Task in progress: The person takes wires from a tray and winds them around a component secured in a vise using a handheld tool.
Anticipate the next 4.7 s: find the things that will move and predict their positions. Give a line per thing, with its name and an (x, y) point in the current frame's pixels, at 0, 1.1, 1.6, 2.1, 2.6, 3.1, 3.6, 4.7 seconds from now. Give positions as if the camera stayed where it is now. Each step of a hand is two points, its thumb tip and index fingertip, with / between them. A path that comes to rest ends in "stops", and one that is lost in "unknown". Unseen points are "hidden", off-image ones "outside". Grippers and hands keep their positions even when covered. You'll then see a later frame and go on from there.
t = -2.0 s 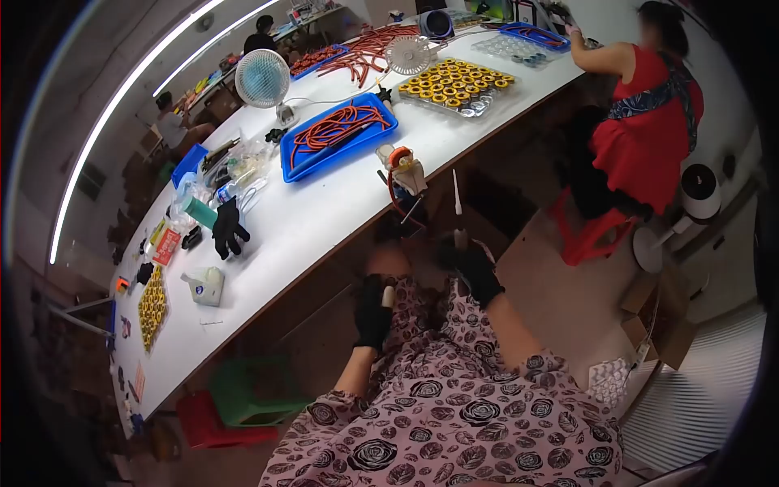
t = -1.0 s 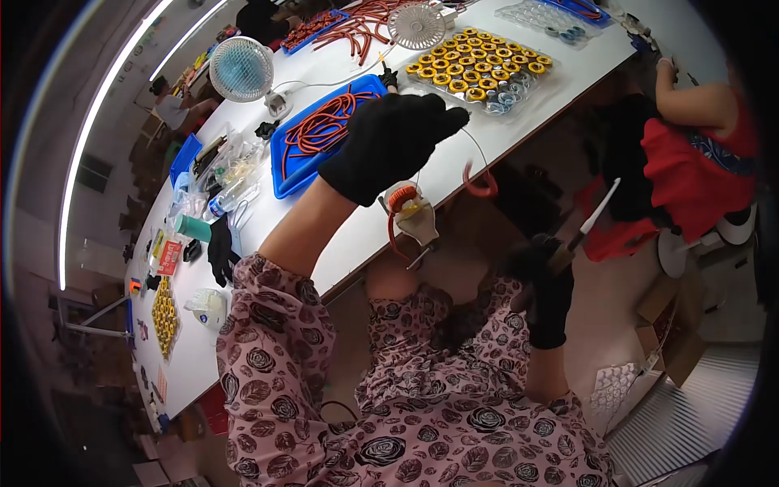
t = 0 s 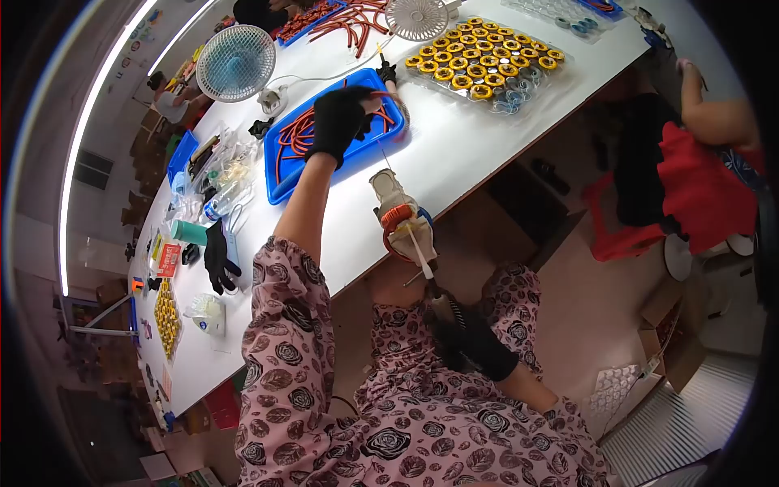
hook tool with wooden handle: (431, 281) (419, 278) (470, 348) (514, 309) (525, 243) (435, 292) (419, 277) (560, 299)
coiled copper wire: (392, 100) (353, 140) (417, 257) (514, 288) (533, 135) (374, 121) (355, 148) (439, 296)
left hand: (377, 102)/(382, 98) (355, 172)/(355, 169) (388, 248)/(381, 216) (435, 208)/(463, 189) (431, 161)/(452, 142) (383, 147)/(385, 138) (372, 185)/(372, 179) (423, 276)/(440, 262)
right hand: (434, 325)/(428, 315) (413, 330)/(420, 320) (475, 393)/(472, 375) (503, 355)/(517, 330) (507, 286)/(519, 264) (435, 338)/(435, 321) (414, 333)/(421, 316) (534, 344)/(546, 320)

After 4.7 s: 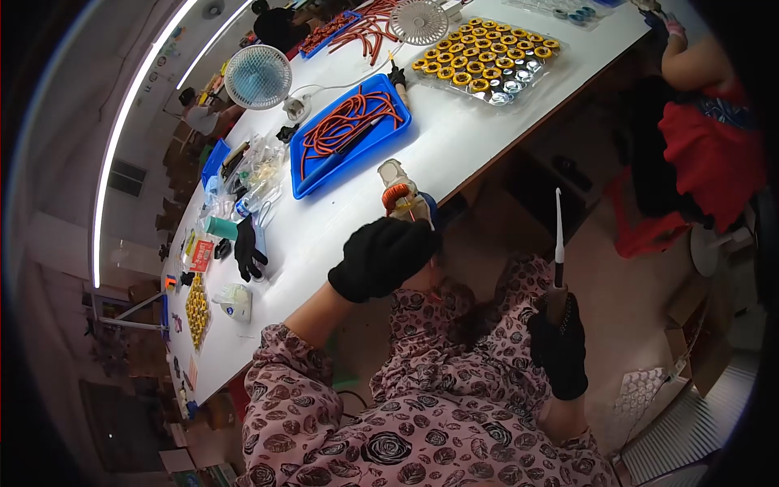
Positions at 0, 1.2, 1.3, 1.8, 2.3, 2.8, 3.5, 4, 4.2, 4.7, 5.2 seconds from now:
hook tool with wooden handle: (559, 274) (546, 269) (541, 270) (510, 274) (414, 237) (417, 251) (544, 295) (477, 268) (446, 268) (421, 243) (517, 308)
coiled copper wire: (436, 270) (490, 199) (452, 157) (399, 105) (374, 128) (370, 145) (480, 267) (402, 87) (379, 96) (361, 135) (500, 240)
left hand: (416, 247)/(429, 232) (405, 158)/(438, 140) (389, 153)/(422, 132) (375, 126)/(379, 116) (375, 157)/(376, 155) (364, 182)/(366, 178) (430, 200)/(429, 187) (395, 106)/(402, 91) (376, 111)/(374, 110) (378, 151)/(378, 147) (420, 191)/(421, 173)
right hand: (531, 320)/(546, 298) (528, 312)/(538, 301) (525, 312)/(534, 301) (497, 318)/(506, 299) (412, 296)/(419, 279) (416, 302)/(425, 294) (508, 351)/(531, 324) (468, 317)/(475, 294) (445, 314)/(447, 303) (421, 297)/(428, 280) (494, 354)/(516, 327)

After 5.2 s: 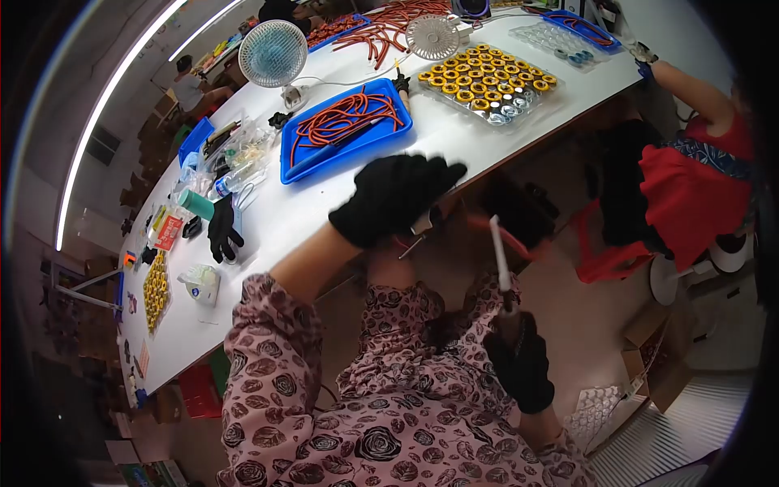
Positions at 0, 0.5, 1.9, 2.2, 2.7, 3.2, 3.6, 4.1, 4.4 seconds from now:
hook tool with wooden handle: (508, 300) (420, 236) (424, 232) (412, 226) (423, 234) (469, 320) (488, 281) (428, 230) (495, 360)
coiled copper wire: (502, 234) (383, 118) (390, 122) (418, 82) (379, 115) (437, 237) (401, 115) (394, 131) (474, 295)
left hand: (434, 182)/(438, 166) (388, 129)/(386, 129) (394, 139)/(390, 147) (416, 99)/(405, 96) (390, 126)/(386, 132) (393, 192)/(389, 161) (392, 145)/(403, 123) (393, 144)/(390, 147) (410, 231)/(417, 201)
right hand: (486, 342)/(506, 317) (418, 281)/(424, 272) (420, 277)/(437, 260) (410, 271)/(405, 271) (421, 277)/(431, 267) (463, 348)/(480, 329) (465, 321)/(490, 296) (426, 280)/(440, 264) (477, 378)/(489, 362)

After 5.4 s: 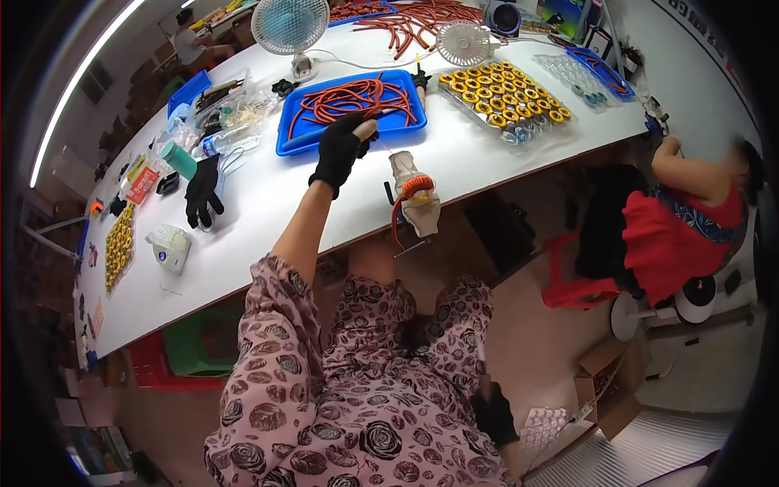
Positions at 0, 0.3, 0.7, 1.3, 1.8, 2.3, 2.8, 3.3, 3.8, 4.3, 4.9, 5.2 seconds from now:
hook tool with wooden handle: (482, 368) (448, 279) (457, 322) (457, 275) (449, 253) (437, 228) (481, 342) (445, 259) (508, 335) (437, 221) (461, 297) (433, 217)
coiled copper wire: (387, 112) (403, 113) (439, 233) (367, 66) (490, 60) (399, 100) (382, 105) (412, 120) (456, 247) (408, 97) (400, 103) (405, 105)
left hand: (379, 122)/(380, 123) (404, 125)/(403, 126) (398, 155)/(397, 130) (375, 78)/(379, 86) (445, 68)/(447, 53) (404, 110)/(404, 120) (389, 116)/(388, 127) (405, 132)/(400, 133) (395, 178)/(411, 159) (407, 122)/(406, 128) (394, 114)/(392, 124) (406, 123)/(402, 131)
right hand: (469, 389)/(481, 376) (445, 323)/(464, 298) (448, 360)/(462, 345) (449, 315)/(464, 299) (444, 291)/(456, 275) (442, 280)/(443, 257) (469, 372)/(484, 357) (440, 308)/(457, 284) (465, 347)/(491, 334) (437, 275)/(444, 254) (454, 334)/(475, 316) (435, 272)/(447, 244)

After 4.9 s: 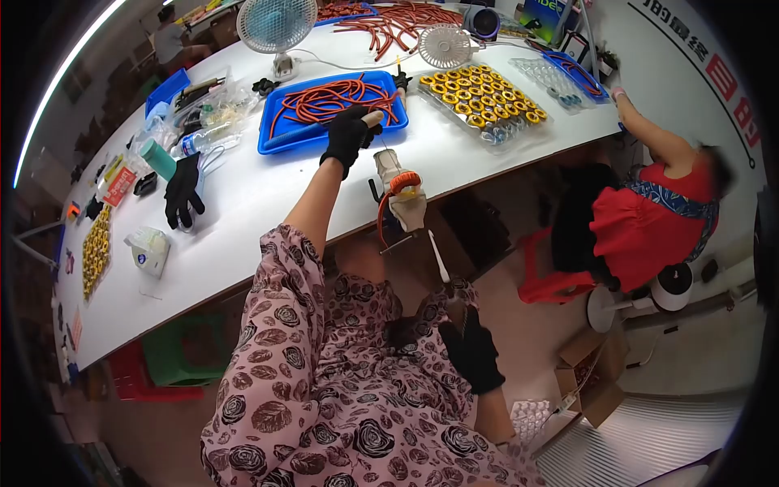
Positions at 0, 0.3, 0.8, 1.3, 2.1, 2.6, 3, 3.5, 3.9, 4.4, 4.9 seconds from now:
hook tool with wooden handle: (449, 290) (420, 212) (468, 363) (442, 262) (440, 255) (451, 254) (449, 260) (443, 251) (450, 254) (428, 231) (490, 334)
coiled copper wire: (387, 102) (392, 104) (478, 293) (379, 79) (363, 85) (389, 43) (323, 72) (475, 61) (330, 84) (387, 103) (426, 316)
left hand: (381, 113)/(379, 122) (391, 122)/(387, 130) (412, 252)/(432, 232) (380, 98)/(381, 106) (380, 100)/(379, 109) (402, 69)/(394, 66) (354, 93)/(357, 104) (428, 65)/(420, 58) (362, 97)/(365, 106) (397, 132)/(391, 135) (413, 238)/(432, 221)
right hand: (444, 326)/(463, 308) (423, 266)/(433, 238) (456, 385)/(473, 371) (435, 302)/(451, 281) (438, 293)/(451, 282) (442, 293)/(453, 282) (442, 296)/(454, 285) (437, 288)/(449, 279) (441, 290)/(455, 277) (425, 274)/(435, 256) (462, 355)/(482, 346)

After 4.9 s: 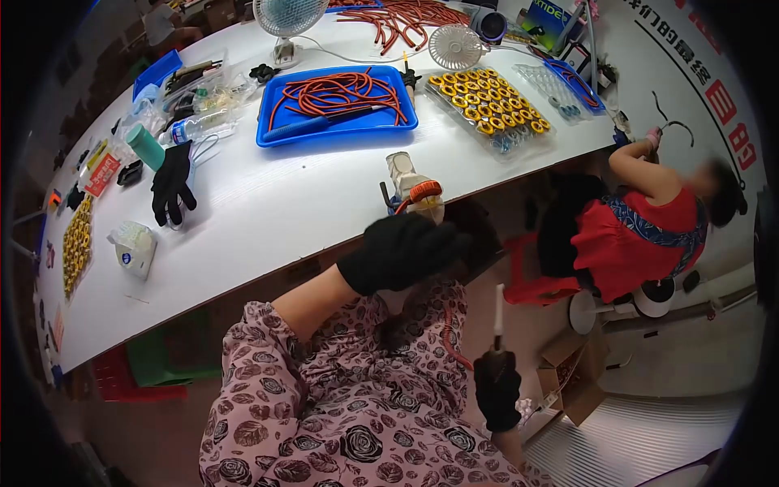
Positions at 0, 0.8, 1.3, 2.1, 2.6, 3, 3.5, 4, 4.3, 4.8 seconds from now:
hook tool with wooden handle: (498, 343) (438, 224) (462, 370) (466, 258) (459, 267) (444, 241) (489, 347) (456, 254) (447, 240) (482, 360)
coiled copper wire: (448, 331) (395, 114) (424, 108) (514, 96) (364, 69) (394, 108) (467, 312) (387, 102) (389, 116) (469, 325)
left hand: (435, 251)/(457, 236) (407, 135)/(406, 139) (427, 267)/(453, 251) (440, 93)/(445, 74) (378, 91)/(381, 93) (407, 130)/(407, 134) (419, 260)/(442, 248) (404, 119)/(404, 125) (405, 134)/(406, 135) (420, 271)/(442, 250)
right hand: (472, 364)/(490, 354) (444, 275)/(448, 254) (457, 379)/(473, 368) (457, 296)/(472, 284) (456, 301)/(469, 285) (437, 282)/(449, 263) (466, 361)/(482, 353) (454, 293)/(468, 275) (444, 277)/(458, 257) (466, 385)/(479, 373)

